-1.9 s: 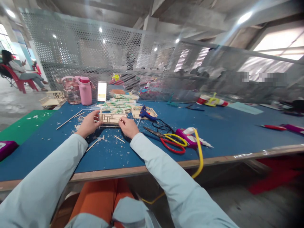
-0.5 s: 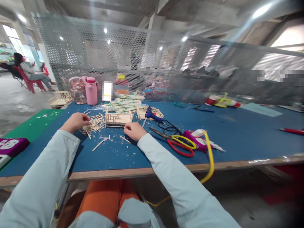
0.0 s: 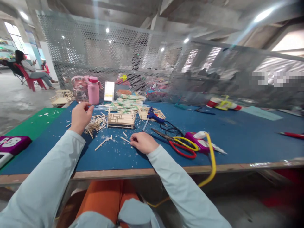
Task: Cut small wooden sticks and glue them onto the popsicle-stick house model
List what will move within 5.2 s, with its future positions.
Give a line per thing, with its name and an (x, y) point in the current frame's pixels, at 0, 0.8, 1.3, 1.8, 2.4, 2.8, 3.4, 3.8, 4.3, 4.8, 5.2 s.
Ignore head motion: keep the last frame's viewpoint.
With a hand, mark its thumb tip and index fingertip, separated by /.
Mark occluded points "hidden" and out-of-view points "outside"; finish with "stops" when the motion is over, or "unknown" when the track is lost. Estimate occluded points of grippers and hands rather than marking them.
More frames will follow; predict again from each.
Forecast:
short wooden stick: (90, 106) (120, 123) (127, 116) (125, 117) (123, 118) stops
left hand: (93, 107)/(92, 107) (120, 125)/(121, 127) (113, 114)/(113, 107) (119, 123)/(126, 107) (122, 121)/(128, 108) (118, 120)/(126, 107) (109, 121)/(112, 110) (109, 121)/(113, 112) (110, 121)/(112, 111) (111, 121)/(112, 110) (111, 119)/(113, 109)
right hand: (131, 143)/(132, 144) (122, 123)/(122, 122) (127, 117)/(126, 119) (126, 119)/(125, 119) (125, 119)/(123, 120) (125, 119)/(123, 120) (125, 119)/(124, 119) (124, 121)/(123, 123) stops

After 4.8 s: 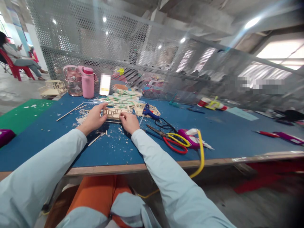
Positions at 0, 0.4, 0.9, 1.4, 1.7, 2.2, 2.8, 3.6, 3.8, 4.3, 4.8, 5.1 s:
dark blue-handled cutting pliers: hidden hidden hidden (145, 135) (144, 114) (141, 127) (148, 119) (135, 126) (134, 125) (133, 126) (131, 125) (132, 128)
short wooden stick: (120, 115) (120, 114) (119, 116) (119, 118) (122, 120) (130, 132) (123, 117) (124, 120) (124, 120) (124, 120) (123, 120) (126, 121)
left hand: (106, 115)/(108, 104) (107, 113)/(109, 103) (120, 115)/(120, 115) (120, 119)/(118, 126) (124, 124)/(122, 123) (131, 133)/(129, 135) (125, 119)/(126, 121) (125, 121)/(125, 127) (125, 121)/(123, 128) (126, 122)/(123, 129) (124, 121)/(121, 129) (126, 122)/(124, 130)
right hand: (120, 116)/(119, 117) (120, 116)/(119, 117) (118, 119)/(115, 118) (145, 143)/(148, 146) (155, 122)/(152, 128) (129, 143)/(124, 122) (145, 140)/(140, 112) (143, 138)/(132, 117) (142, 138)/(131, 118) (138, 137)/(130, 120) (136, 133)/(131, 117) (137, 139)/(129, 137)

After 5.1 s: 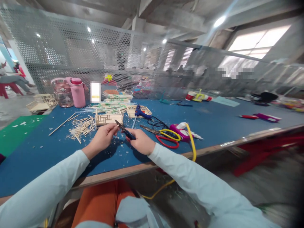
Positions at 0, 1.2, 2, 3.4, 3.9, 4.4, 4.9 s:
dark blue-handled cutting pliers: (125, 131) hidden (142, 134) stops
short wooden stick: (118, 126) (113, 123) (111, 118) stops
left hand: (118, 127)/(118, 134) (115, 126)/(111, 114) (106, 119)/(109, 110) (103, 117)/(109, 112) (106, 122)/(113, 119) (101, 121)/(104, 116) (94, 114)/(93, 111)
right hand: (131, 141)/(123, 141) (114, 122)/(112, 123) (113, 121)/(111, 119) stops

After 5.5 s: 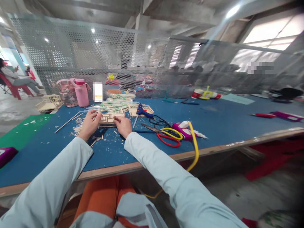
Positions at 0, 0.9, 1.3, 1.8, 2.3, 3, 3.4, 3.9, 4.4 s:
dark blue-handled cutting pliers: (142, 132) (142, 132) (134, 135) (135, 116) (135, 125) (133, 126) (130, 127) stops
short wooden stick: (113, 118) (118, 120) (115, 118) (129, 132) (131, 136) (123, 122) (122, 123) stops
left hand: (101, 114)/(102, 116) (118, 121)/(119, 120) (117, 119)/(117, 123) (130, 133)/(129, 138) (133, 138)/(130, 144) (124, 121)/(124, 125) (124, 122)/(122, 128) (124, 125)/(119, 134) (122, 124)/(118, 133)
right hand: (114, 121)/(112, 119) (117, 123)/(118, 109) (134, 141)/(139, 140) (136, 123)/(140, 125) (137, 141)/(125, 127) (140, 139)/(130, 120) (139, 138)/(128, 120) (134, 137)/(128, 130) (134, 133)/(131, 129)

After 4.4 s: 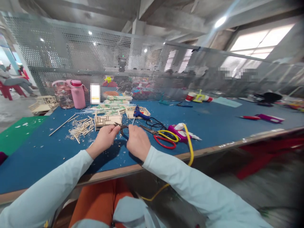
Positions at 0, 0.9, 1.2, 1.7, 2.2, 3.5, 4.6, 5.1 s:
dark blue-handled cutting pliers: (125, 130) (131, 129) (130, 136) (125, 136) stops
scissors with red and yellow handles: (160, 136) (160, 136) (160, 136) (160, 136) (160, 136) (160, 136) (136, 133) (129, 133)
short wooden stick: (119, 127) (121, 127) (115, 123) (121, 127) (112, 119) (117, 124) (120, 124) (120, 124)
left hand: (120, 127)/(115, 135) (122, 127)/(122, 133) (118, 126)/(118, 124) (122, 128)/(122, 134) (98, 114)/(98, 102) (117, 122)/(116, 125) (121, 123)/(122, 126) (121, 124)/(121, 130)
right hand: (131, 135)/(128, 131) (137, 141)/(130, 136) (129, 143)/(133, 132) (122, 129)/(121, 129) (113, 120)/(112, 122) (123, 131)/(121, 122) (134, 141)/(129, 128) (123, 136)/(124, 133)

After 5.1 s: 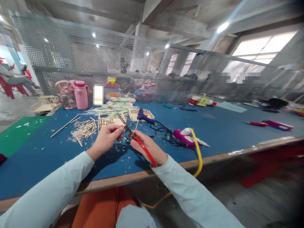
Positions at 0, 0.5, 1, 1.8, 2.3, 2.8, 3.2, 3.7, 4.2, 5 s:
scissors with red and yellow handles: (136, 139) (137, 140) (136, 141) (126, 142) (142, 143) (154, 143) (162, 144) (166, 144) stops
short wooden stick: (124, 127) (125, 127) (124, 127) (120, 123) (121, 124) (121, 119) (120, 126) (123, 127) (117, 121) (114, 123)
left hand: (126, 128)/(125, 134) (126, 128)/(126, 133) (125, 127)/(124, 129) (120, 124)/(118, 123) (121, 125)/(119, 124) (119, 122)/(117, 123) (123, 127)/(121, 127) (124, 130)/(123, 129) (97, 115)/(96, 111) (97, 117)/(100, 118)
right hand: (128, 141)/(128, 137) (129, 139)/(129, 142) (128, 138)/(129, 141) (121, 138)/(116, 137) unknown

